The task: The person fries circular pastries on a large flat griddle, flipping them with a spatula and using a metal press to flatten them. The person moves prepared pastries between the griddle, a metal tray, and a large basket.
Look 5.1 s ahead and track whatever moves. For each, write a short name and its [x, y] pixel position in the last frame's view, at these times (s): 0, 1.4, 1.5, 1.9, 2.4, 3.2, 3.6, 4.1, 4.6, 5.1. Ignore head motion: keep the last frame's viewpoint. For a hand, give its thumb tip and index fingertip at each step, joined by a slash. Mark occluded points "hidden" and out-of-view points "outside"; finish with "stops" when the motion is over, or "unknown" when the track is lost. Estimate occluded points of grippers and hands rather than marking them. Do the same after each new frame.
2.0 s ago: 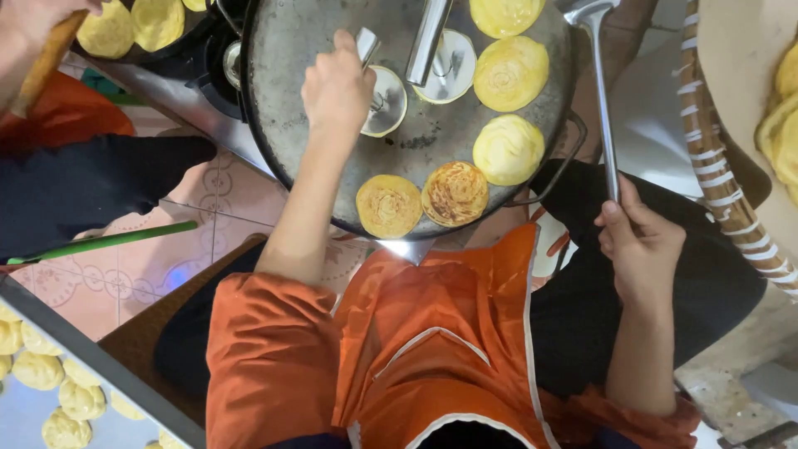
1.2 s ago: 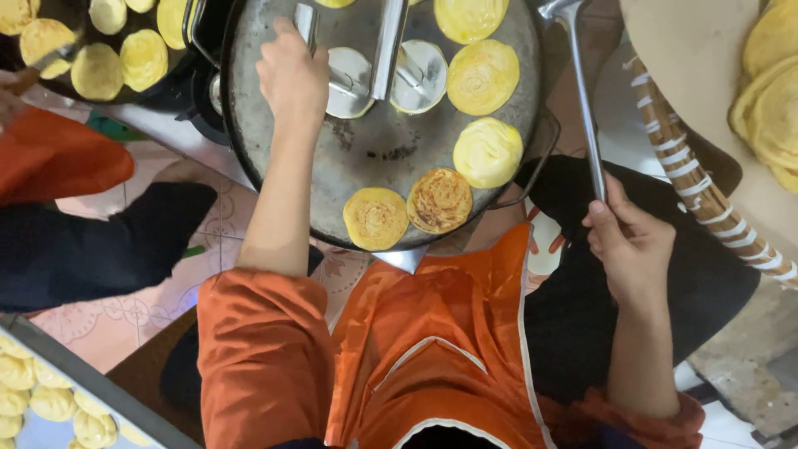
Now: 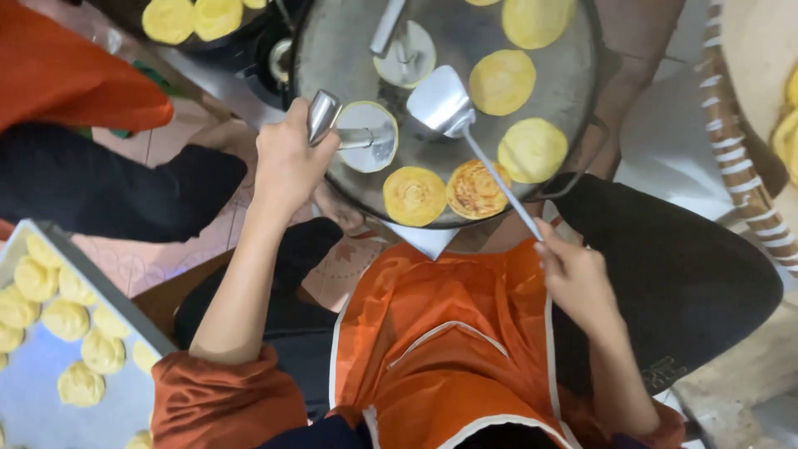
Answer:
long metal spatula: [480, 156] [430, 165] [428, 159] [432, 159] [448, 176] [543, 113] [595, 114] [603, 137] [632, 63] [626, 66]
steel press with T-handle: [353, 132] [324, 129] [311, 122] [173, 177] [150, 259] [168, 258] [168, 246] [177, 248] [432, 106] [463, 95]
flat yellow pastry: [389, 125] [339, 157] [338, 150] [334, 136] [355, 170] stops
flat golden spiral pastry: [501, 82] [501, 82] [501, 82] [501, 82] [501, 82] [501, 82] [532, 82] [547, 87] [554, 84] [554, 84]
left hand: [329, 131]/[313, 123] [300, 135]/[280, 143] [290, 133]/[278, 137] [139, 209]/[120, 208] [94, 302]/[89, 294] [116, 302]/[131, 285] [114, 301]/[124, 278] [128, 294]/[136, 279] [417, 98]/[412, 77] [436, 16]/outside
right hand: [541, 245]/[536, 224] [495, 233]/[481, 193] [500, 229]/[484, 192] [503, 189]/[491, 178] [517, 214]/[490, 191] [591, 191]/[581, 151] [652, 193]/[645, 175] [661, 208]/[651, 197] [640, 169]/[640, 155] [624, 172]/[632, 145]

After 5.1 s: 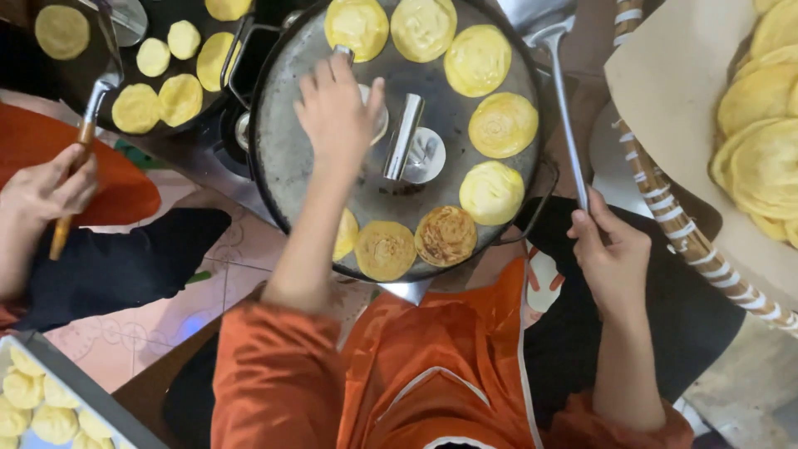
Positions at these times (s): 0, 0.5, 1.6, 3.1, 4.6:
long metal spatula: [564, 112] [559, 108] [108, 373] outside outside
steel press with T-handle: [364, 102] [369, 86] [352, 121] stops
coiled dough ball: hidden hidden hidden outside [403, 179]
coiled dough ball: hidden hidden outside outside [295, 344]
left hand: [379, 81]/[342, 61] [361, 63]/[359, 52] outside outside [289, 367]/[292, 311]
right hand: [578, 213]/[584, 184] [574, 216]/[578, 191] [97, 334]/[105, 328] outside [376, 261]/[373, 240]

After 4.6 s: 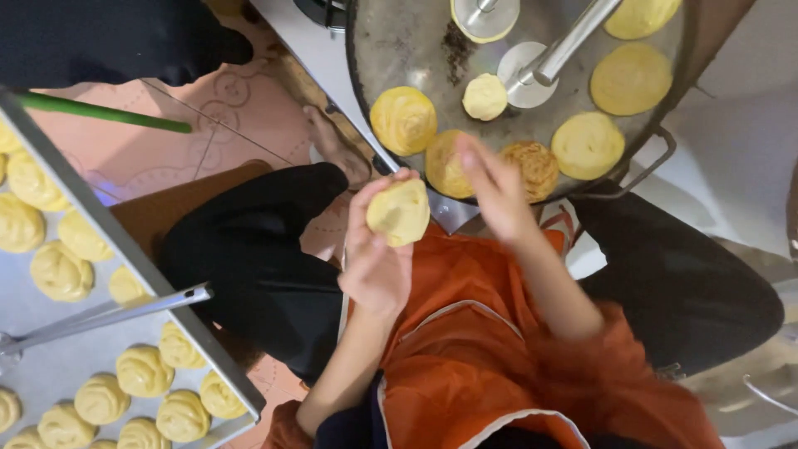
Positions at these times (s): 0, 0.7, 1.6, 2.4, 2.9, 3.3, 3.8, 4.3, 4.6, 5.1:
steel press with T-handle: [546, 65] [551, 70] [504, 80] [556, 40] [552, 41] [546, 39] [553, 38] [550, 32] stops
coiled dough ball: [398, 212] [646, 207] [641, 213] [635, 218] [629, 218] [633, 219] [640, 216] [534, 123] [468, 84] [480, 89]
left hand: [382, 236]/[386, 177] [541, 41]/[540, 26] [495, 61]/[481, 52] [548, 8]/outside [544, 10]/outside [543, 6]/outside [547, 8]/outside outside [191, 178]/[190, 150] outside
right hand: [466, 159]/[460, 138] [705, 213]/[661, 180] [686, 221]/[654, 189] [676, 227]/[646, 192] [667, 228]/[641, 193] [673, 229]/[646, 194] [681, 225]/[651, 189] [527, 127]/[527, 94] [453, 98]/[461, 71] [233, 304]/[203, 283]

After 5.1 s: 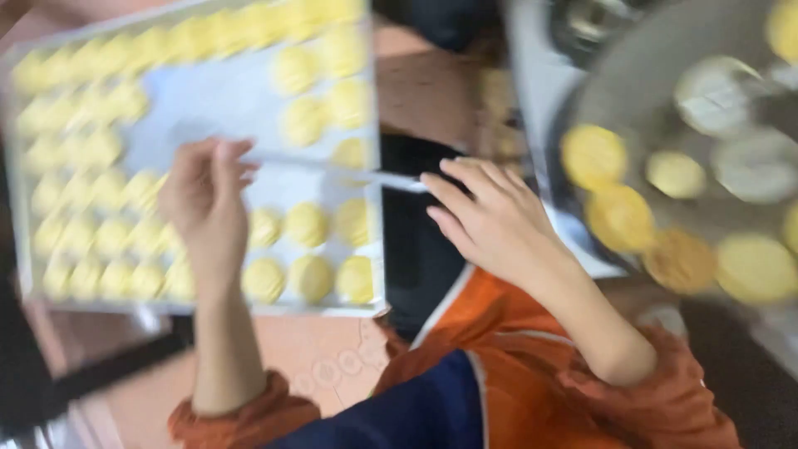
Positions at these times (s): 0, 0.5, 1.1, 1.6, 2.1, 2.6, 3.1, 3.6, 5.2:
long metal spatula: [312, 166] [300, 129] [169, 105] [121, 119] [278, 173] [278, 173] [278, 173] [278, 173] [630, 92]
coiled dough ball: hidden [142, 188] [142, 188] [48, 194] [321, 236] [656, 228] [674, 131] stops
coiled dough ball: hidden [162, 190] [93, 209] [87, 219] [295, 252] [501, 249] [528, 233] [725, 231] [734, 209]
left hand: [224, 144]/[229, 149] [109, 222]/[133, 218] [40, 213]/[82, 192] [61, 203]/[63, 192] [306, 249]/[299, 218] [489, 234]/[501, 215] [529, 243]/[519, 208] [595, 287]/[604, 233] [434, 150]/[437, 127]
right hand: [435, 208]/[427, 179] [417, 116]/[435, 99] [275, 69]/[269, 49] [241, 92]/[222, 74] [408, 219]/[373, 191] [680, 233]/[655, 217] [621, 158]/[631, 136] [757, 229]/[738, 207] [657, 264]/[663, 250]

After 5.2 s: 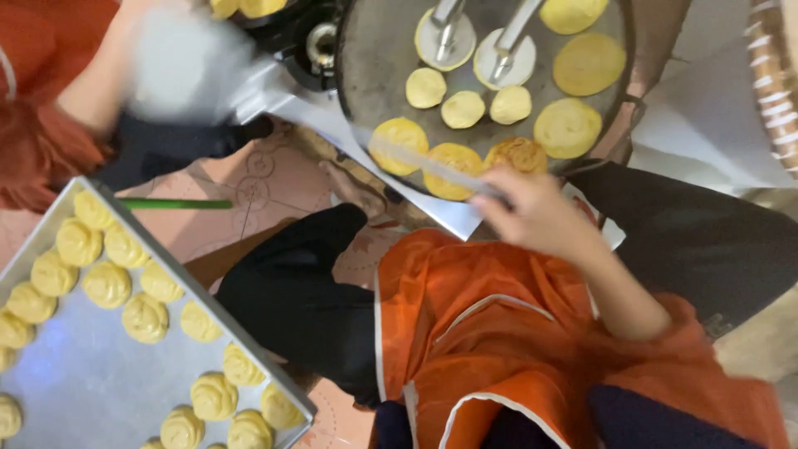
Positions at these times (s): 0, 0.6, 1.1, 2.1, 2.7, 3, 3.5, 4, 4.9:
long metal spatula: [324, 125] [605, 18] [605, 34] [456, 110] [457, 118] [459, 116] [455, 121] [466, 120] [620, 18]
steel press with T-handle: [445, 30] [448, 23] [424, 19] [368, 88] [369, 91] [370, 92] [369, 91] [345, 76] [436, 62]
flat yellow pastry: [443, 66] [443, 66] [387, 38] [368, 122] [371, 124] [372, 126] [374, 124] [364, 88] [364, 88]
left hand: [149, 338]/[145, 314] [450, 11]/[425, 2] [426, 25]/[432, 2] [364, 85]/[353, 68] [361, 95]/[347, 74] [358, 99]/[346, 76] [352, 103]/[344, 81] [317, 100]/[309, 80] [428, 46]/[416, 29]
right hand: [472, 205]/[468, 192] [621, 186]/[613, 168] [622, 188]/[614, 170] [523, 190]/[520, 165] [532, 190]/[528, 170] [534, 184]/[531, 162] [540, 192]/[528, 162] [541, 184]/[534, 160] [656, 153]/[665, 124]

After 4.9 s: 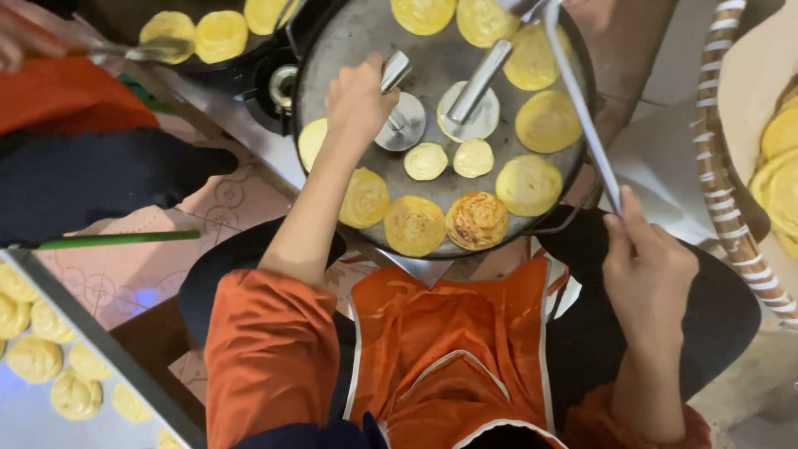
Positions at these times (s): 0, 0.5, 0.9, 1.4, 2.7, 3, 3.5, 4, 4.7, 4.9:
long metal spatula: [574, 87] [620, 98] [599, 97] [599, 94] [567, 76] [522, 26] [509, 55] [481, 8] [461, 13] [406, 4]
steel press with T-handle: [398, 110] [405, 86] stops
flat yellow pastry: [486, 19] [486, 19] [486, 19] [486, 19] [486, 19] outside stops
flat yellow pastry: [423, 9] [423, 9] [423, 9] [423, 9] [423, 9] [423, 9] [423, 9] outside [374, 30] [333, 40]
left hand: [390, 94]/[377, 75] [399, 68]/[383, 50] [395, 75]/[385, 57] [394, 77]/[386, 59] [399, 76]/[362, 50] [260, 152]/[255, 145] [244, 164]/[246, 159] stops
right hand: [614, 218]/[623, 190] [641, 211]/[650, 186] [628, 212]/[636, 188] [626, 214]/[635, 187] [621, 184]/[624, 157] [591, 94]/[584, 78] [578, 86]/[568, 78] [583, 61]/[559, 41] outside/[575, 9] outside

